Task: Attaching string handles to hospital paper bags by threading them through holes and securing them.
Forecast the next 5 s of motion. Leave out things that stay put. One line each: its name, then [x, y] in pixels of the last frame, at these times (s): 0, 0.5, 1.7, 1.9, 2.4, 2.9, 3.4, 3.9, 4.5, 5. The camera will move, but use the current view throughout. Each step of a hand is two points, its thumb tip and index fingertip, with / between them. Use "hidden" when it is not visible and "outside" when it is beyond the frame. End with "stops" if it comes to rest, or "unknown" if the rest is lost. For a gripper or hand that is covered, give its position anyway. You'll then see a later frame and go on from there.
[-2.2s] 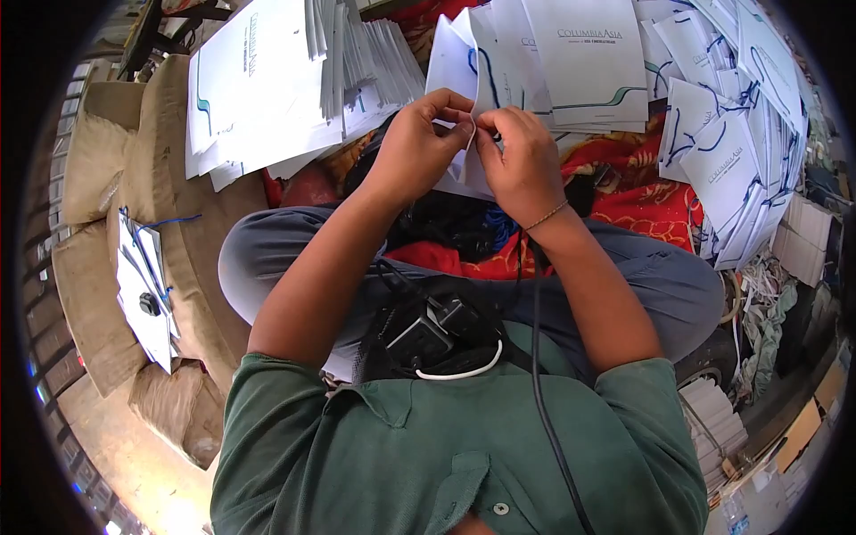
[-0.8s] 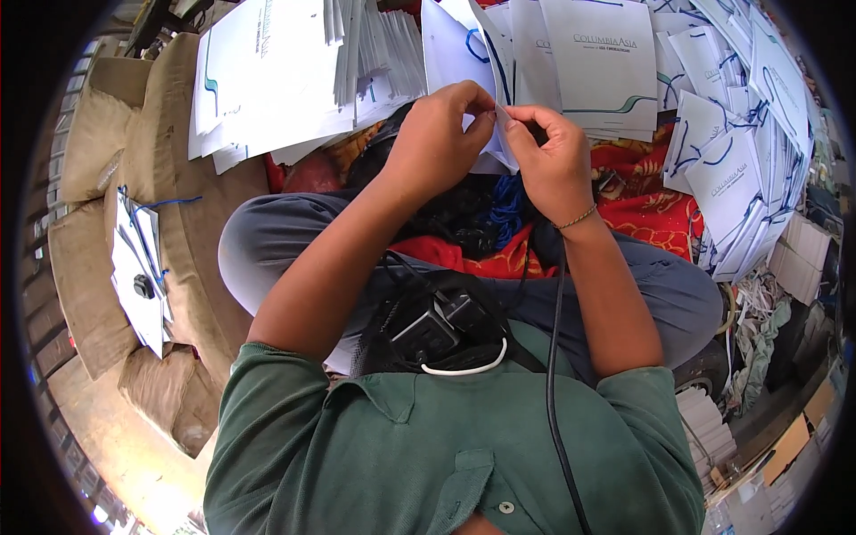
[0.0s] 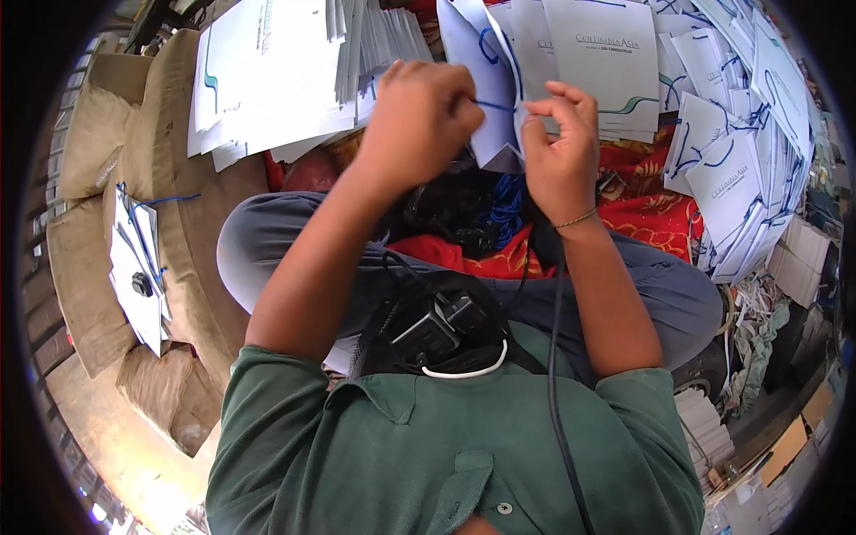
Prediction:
white paper bag: [484, 80] [464, 87] [455, 101] [455, 93] [464, 113] [458, 104] [447, 97] [443, 99] [448, 103] [499, 100]
blue string handle: [492, 104] [507, 103] [498, 110] [504, 109] [508, 114] [509, 115] [509, 123] [520, 135] [525, 122] [465, 59]
left hand: [457, 103]/[459, 97] [491, 93]/[490, 77] [505, 127]/[501, 113] [507, 110]/[502, 98] [497, 106]/[498, 81] [501, 115]/[497, 104] [505, 123]/[490, 116] [511, 132]/[497, 124] [515, 123]/[506, 120] [481, 62]/[481, 22]
right hand: [533, 113]/[531, 103] [507, 114]/[503, 85] [516, 114]/[515, 94] [513, 122]/[512, 100] [514, 119]/[513, 103] [508, 130]/[514, 122] [508, 138]/[519, 135] [516, 142]/[526, 140] [524, 130]/[541, 140] [560, 91]/[555, 99]

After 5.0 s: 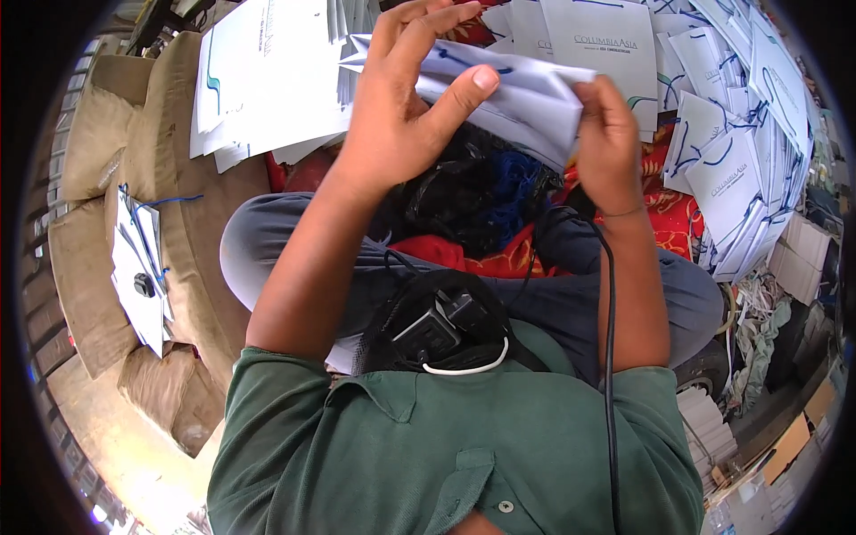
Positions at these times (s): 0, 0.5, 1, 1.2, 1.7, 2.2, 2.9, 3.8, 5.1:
white paper bag: [502, 100] [500, 109] [484, 82] [486, 78] [458, 96] [460, 98] [475, 73] [493, 113] [485, 117]
blue string handle: [468, 60] [468, 45] [468, 31] [468, 27] hidden hidden [474, 55] hidden [478, 65]
blue string handle: hidden hidden hidden hidden hidden hidden [519, 104] [528, 84] [520, 97]
left hand: [484, 63]/[483, 23] [458, 78]/[453, 67] [448, 57]/[442, 44] [459, 73]/[458, 44] [441, 88]/[451, 36] [438, 101]/[455, 48] [490, 112]/[515, 87] [483, 105]/[497, 80] [500, 119]/[507, 87]
right hand: [562, 91]/[557, 100] [616, 74]/[589, 79] [547, 198]/[551, 192] [553, 189]/[559, 183] [546, 193]/[551, 185] [557, 195]/[562, 193] [522, 104]/[506, 126] [544, 96]/[537, 82] [521, 103]/[526, 94]

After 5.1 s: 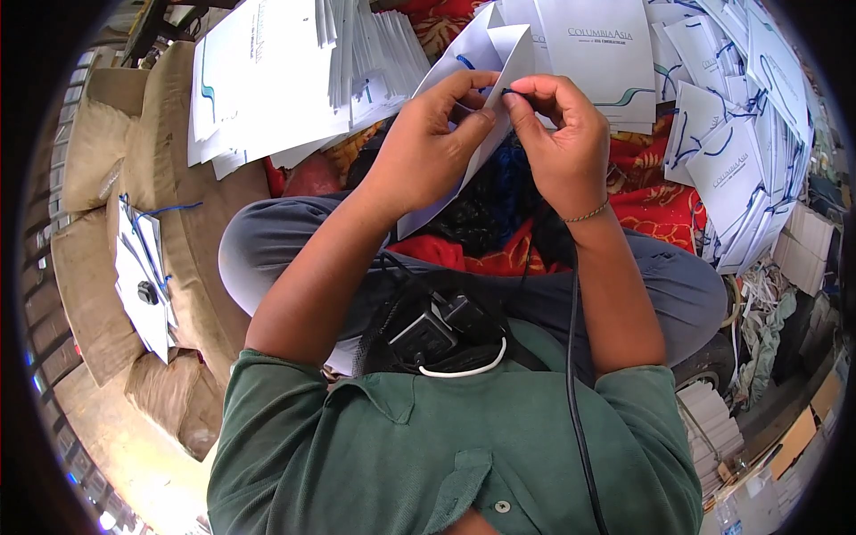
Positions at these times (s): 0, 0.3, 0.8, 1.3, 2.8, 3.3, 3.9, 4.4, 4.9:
white paper bag: [475, 114] [474, 113] [467, 120] [457, 119] [445, 141] [443, 141] [454, 141] [446, 140] [439, 145]
blue string handle: [465, 62] [470, 65] [450, 68] hidden [417, 83] [412, 85] [415, 82] hidden hidden
blue string handle: [510, 92] [511, 93] [504, 97] [496, 107] [484, 112] [458, 120] [506, 91] [493, 95] [488, 100]
left hand: [490, 116]/[497, 83] [495, 121]/[504, 91] [484, 98]/[498, 93] [488, 112]/[489, 98] [482, 115]/[466, 116] [479, 116]/[463, 115] [477, 115]/[470, 111] [477, 108]/[471, 101] [480, 111]/[466, 114]
right hand: [511, 98]/[516, 89] [511, 98]/[516, 89] [509, 100]/[512, 94] [502, 107]/[516, 91] [499, 110]/[503, 103] [497, 114]/[502, 102] [513, 103]/[518, 85] [501, 109]/[505, 93] [497, 111]/[499, 97]

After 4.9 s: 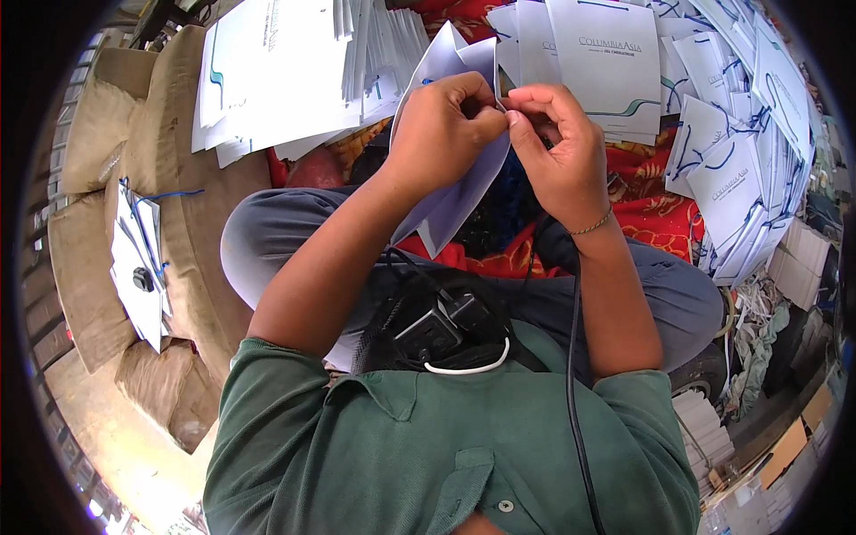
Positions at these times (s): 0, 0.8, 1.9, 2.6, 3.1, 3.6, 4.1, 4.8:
white paper bag: [452, 144] [459, 140] [495, 153] [452, 112] [465, 121] [457, 112] [444, 144] [449, 122]
blue string handle: hidden [433, 78] hidden [446, 63] hidden hidden hidden hidden
blue string handle: [503, 103] [507, 97] [525, 102] [526, 106] [531, 94] [509, 102] [523, 111] [522, 101]
left hand: [493, 113]/[480, 115] [490, 110]/[483, 104] [511, 109]/[511, 113] [520, 117]/[519, 99] [513, 115]/[531, 89] [513, 109]/[512, 93] [509, 105]/[504, 82] [514, 105]/[506, 104]
right hand: [511, 114]/[515, 101] [514, 111]/[520, 91] [534, 101]/[537, 83] [533, 100]/[535, 91] [517, 104]/[533, 111] [528, 110]/[532, 99] stops

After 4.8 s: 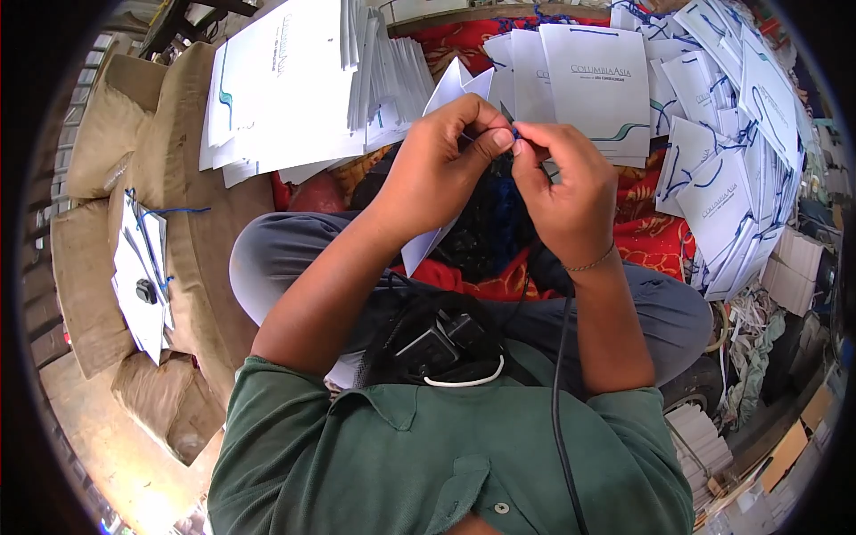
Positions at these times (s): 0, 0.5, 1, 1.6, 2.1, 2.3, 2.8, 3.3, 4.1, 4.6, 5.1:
white paper bag: [448, 154] [446, 180] [458, 139] [455, 125] [450, 123] [454, 113] [498, 163] [489, 116] [472, 124] [472, 124] [463, 120]
blue string handle: hidden hidden hidden [437, 68] [446, 69] [444, 64] [503, 101] [481, 78] [459, 93] [461, 93] [444, 90]
blue string handle: [515, 134] [504, 117] [478, 120] [488, 97] [515, 85] [517, 90] [541, 127] [508, 105] [501, 95] [506, 96] [492, 95]
left hand: [507, 138]/[500, 136] [476, 102]/[489, 108] [468, 156]/[465, 97] [428, 129]/[433, 82] [438, 142]/[440, 112] [450, 142]/[450, 119] [477, 161]/[483, 144] [463, 152]/[470, 138] [480, 153]/[484, 138] [483, 157]/[486, 142] [474, 149]/[480, 140]
right hand: [518, 143]/[525, 132] [495, 148]/[514, 105] [488, 152]/[478, 143] [512, 138]/[512, 138] [561, 117]/[559, 119] [544, 125]/[561, 125] [517, 153]/[535, 144] [465, 182]/[473, 173] [497, 145]/[518, 127] [496, 149]/[518, 135] [491, 150]/[512, 137]

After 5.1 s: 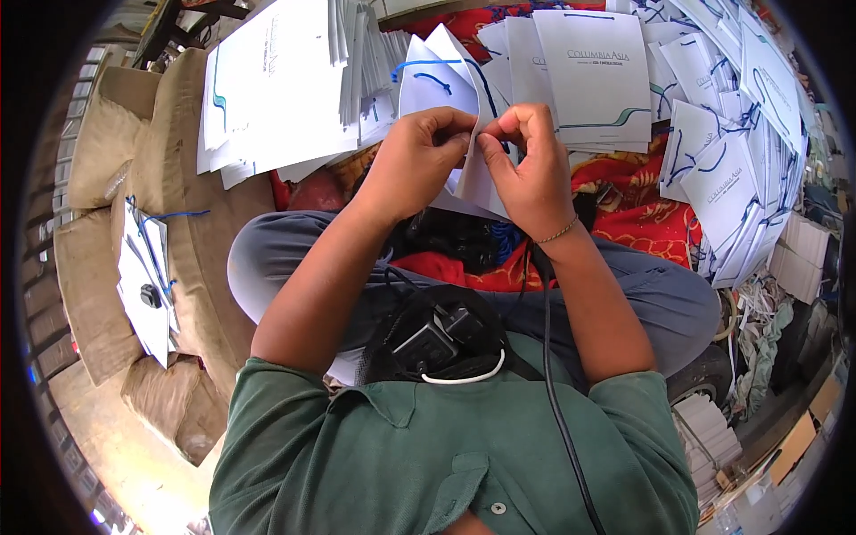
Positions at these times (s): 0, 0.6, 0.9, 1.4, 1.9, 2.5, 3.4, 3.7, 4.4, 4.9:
left hand: [467, 138]/[474, 129] [474, 138]/[482, 129] [471, 137]/[474, 129] [478, 140]/[482, 128] [485, 140]/[478, 133] [482, 141]/[470, 137] [474, 137]/[472, 122] [476, 138]/[476, 115] [476, 144]/[478, 121] [482, 143]/[485, 122]
right hand: [484, 139]/[505, 124] [488, 138]/[511, 129] [483, 140]/[502, 130] [494, 138]/[514, 112] [500, 134]/[519, 108] [491, 140]/[505, 112] [498, 131]/[504, 119] [497, 130]/[511, 119] [487, 134]/[495, 131] [493, 138]/[500, 128]

